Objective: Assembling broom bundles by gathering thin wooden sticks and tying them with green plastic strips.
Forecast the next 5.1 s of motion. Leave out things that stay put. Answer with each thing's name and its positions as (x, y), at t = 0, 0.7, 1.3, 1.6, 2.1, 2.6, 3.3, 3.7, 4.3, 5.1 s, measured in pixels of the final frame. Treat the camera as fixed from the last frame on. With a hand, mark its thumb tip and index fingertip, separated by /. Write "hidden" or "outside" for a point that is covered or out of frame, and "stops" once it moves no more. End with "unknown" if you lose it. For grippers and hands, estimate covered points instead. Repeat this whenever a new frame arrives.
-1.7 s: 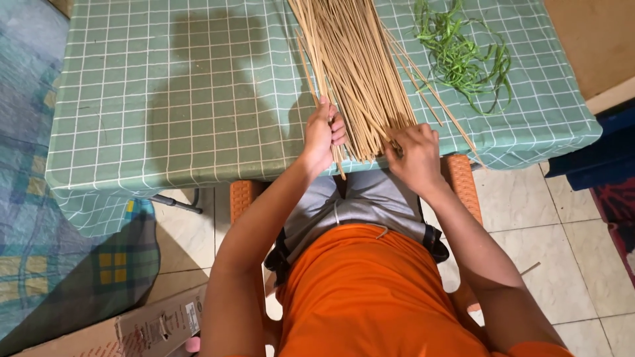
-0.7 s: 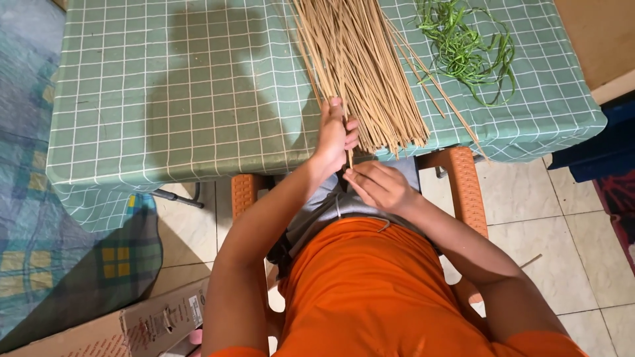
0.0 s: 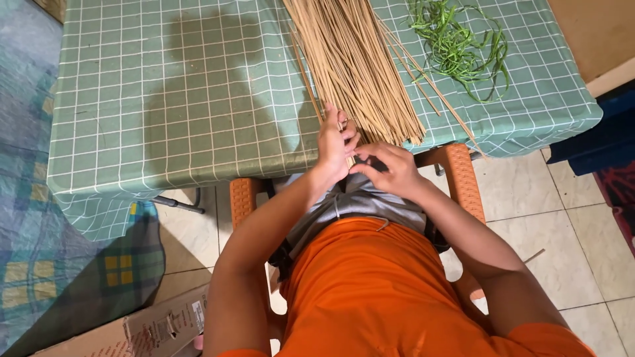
bundle of thin wooden sticks: (320, 71) (307, 66) (315, 68) (320, 67) (330, 66) (329, 65) (327, 67) (321, 67) (324, 63) (324, 70)
left hand: (324, 104)/(342, 120) (313, 96)/(330, 109) (324, 95)/(337, 107) (329, 100)/(339, 106) (333, 101)/(345, 112) (334, 98)/(346, 107) (335, 98)/(346, 111) (329, 97)/(338, 110) stops
right hand: (351, 165)/(355, 151) (391, 130)/(394, 133) (354, 170)/(360, 173) (350, 173)/(357, 175) (384, 128)/(397, 130) (402, 127)/(404, 132) (350, 168)/(360, 156) (411, 122)/(416, 117) (395, 141)/(398, 142) (370, 146)/(377, 131)

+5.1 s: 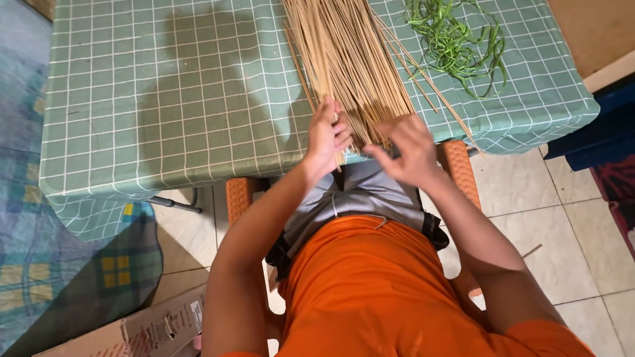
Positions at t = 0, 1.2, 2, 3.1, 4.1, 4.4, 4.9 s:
bundle of thin wooden sticks: (319, 67) (332, 72) (320, 69) (309, 68) (321, 70) (310, 67) (315, 64)
left hand: (324, 97)/(339, 107) (335, 103)/(353, 111) (325, 97)/(341, 104) (311, 92)/(324, 104) (324, 99)/(339, 110) (309, 92)/(328, 107) (321, 98)/(337, 109)
right hand: (367, 145)/(374, 129) (352, 168)/(359, 147) (378, 153)/(379, 158) (378, 139)/(377, 140) (369, 141)/(377, 134) (379, 144)/(377, 135) (379, 150)/(378, 156)

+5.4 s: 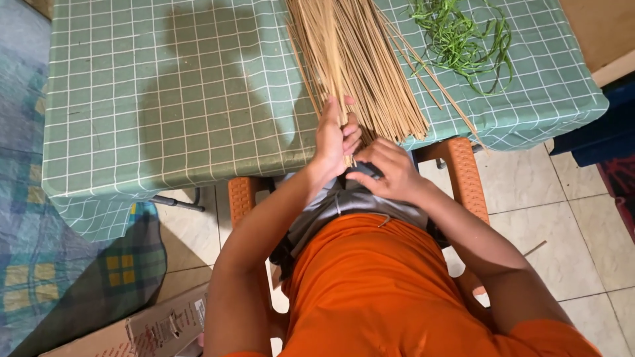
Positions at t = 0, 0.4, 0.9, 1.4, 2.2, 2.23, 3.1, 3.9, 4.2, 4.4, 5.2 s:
bundle of thin wooden sticks: (334, 63) (313, 59) (307, 58) (317, 62) (314, 70) (314, 71) (304, 66) (313, 63) (319, 56) (323, 61) (342, 117)
left hand: (328, 98)/(349, 101) (316, 91)/(331, 99) (313, 92)/(327, 100) (326, 90)/(340, 99) (308, 100)/(338, 106) (311, 100)/(339, 108) (310, 90)/(323, 102) (318, 89)/(333, 104) (331, 90)/(345, 91) (331, 96)/(344, 107) (361, 171)/(349, 182)
right hand: (349, 173)/(354, 164) (382, 136)/(385, 118) (388, 138)/(395, 139) (387, 150)/(389, 144) (359, 173)/(355, 173) (359, 172)/(356, 171) (385, 138)/(382, 140) (388, 135)/(390, 132) (371, 155)/(373, 153) (357, 174)/(358, 171) (390, 167)/(398, 139)

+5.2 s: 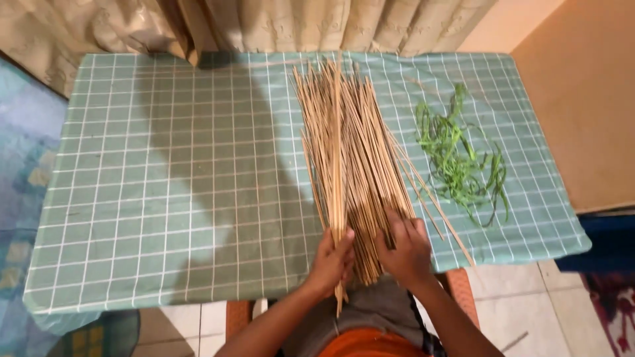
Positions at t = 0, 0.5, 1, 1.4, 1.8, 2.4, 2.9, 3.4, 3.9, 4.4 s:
bundle of thin wooden sticks: (337, 183) (353, 207) (343, 139) (326, 123) (315, 124) (310, 126) (309, 131) (316, 128) (309, 126) (301, 121)
left hand: (353, 233)/(342, 242) (377, 258)/(374, 252) (344, 193)/(355, 199) (327, 154)/(342, 155) (316, 152)/(328, 159) (322, 155)/(331, 162) (326, 161)/(333, 165) (321, 156)/(335, 164) (316, 157)/(331, 166) (306, 149)/(320, 162)
right hand: (379, 230)/(386, 206) (391, 232)/(389, 219) (359, 164)/(365, 142) (344, 149)/(347, 140) (351, 207)/(345, 180) (372, 186)/(373, 186) (349, 224)/(349, 224) (345, 222)/(343, 223) (342, 225)/(344, 209) (369, 199)/(367, 177)

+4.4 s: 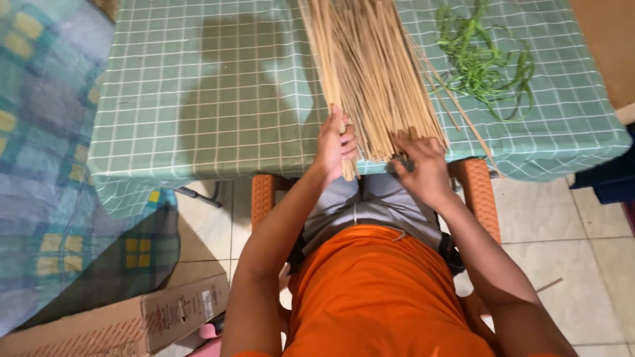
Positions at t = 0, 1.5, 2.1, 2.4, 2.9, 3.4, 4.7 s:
bundle of thin wooden sticks: (328, 73) (332, 82) (344, 80) (347, 78) (343, 77) (331, 70) (329, 64)
left hand: (331, 106)/(345, 121) (335, 109)/(349, 126) (345, 113)/(361, 129) (347, 116)/(361, 131) (346, 116)/(360, 129) (336, 106)/(349, 120) (342, 108)/(352, 123)
right hand: (393, 163)/(394, 140) (388, 155)/(395, 143) (390, 174)/(391, 181) (365, 188)/(367, 188) (355, 198)/(361, 180) (490, 157)/(486, 140) (462, 162)/(463, 157)

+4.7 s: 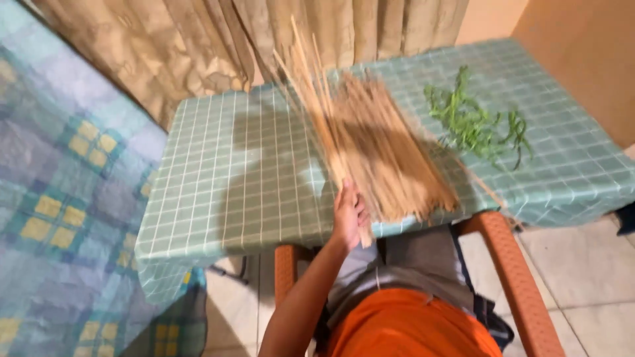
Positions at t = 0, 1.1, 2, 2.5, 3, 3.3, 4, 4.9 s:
bundle of thin wooden sticks: (329, 147) (334, 154) (325, 151) (326, 153) (276, 154) (295, 152) (328, 155) (317, 156)
left hand: (346, 180)/(357, 193) (332, 183)/(354, 193) (335, 180)/(352, 191) (333, 180)/(353, 183) (293, 177)/(309, 181) (307, 174)/(323, 183) (334, 183)/(352, 192) (326, 179)/(341, 193)
right hand: (468, 217)/(466, 213) (411, 219)/(411, 221) (399, 233)/(401, 230) (370, 251)/(368, 245) (358, 235)/(346, 231) (375, 212)/(364, 209) (369, 266)/(356, 248) (405, 210)/(407, 208)

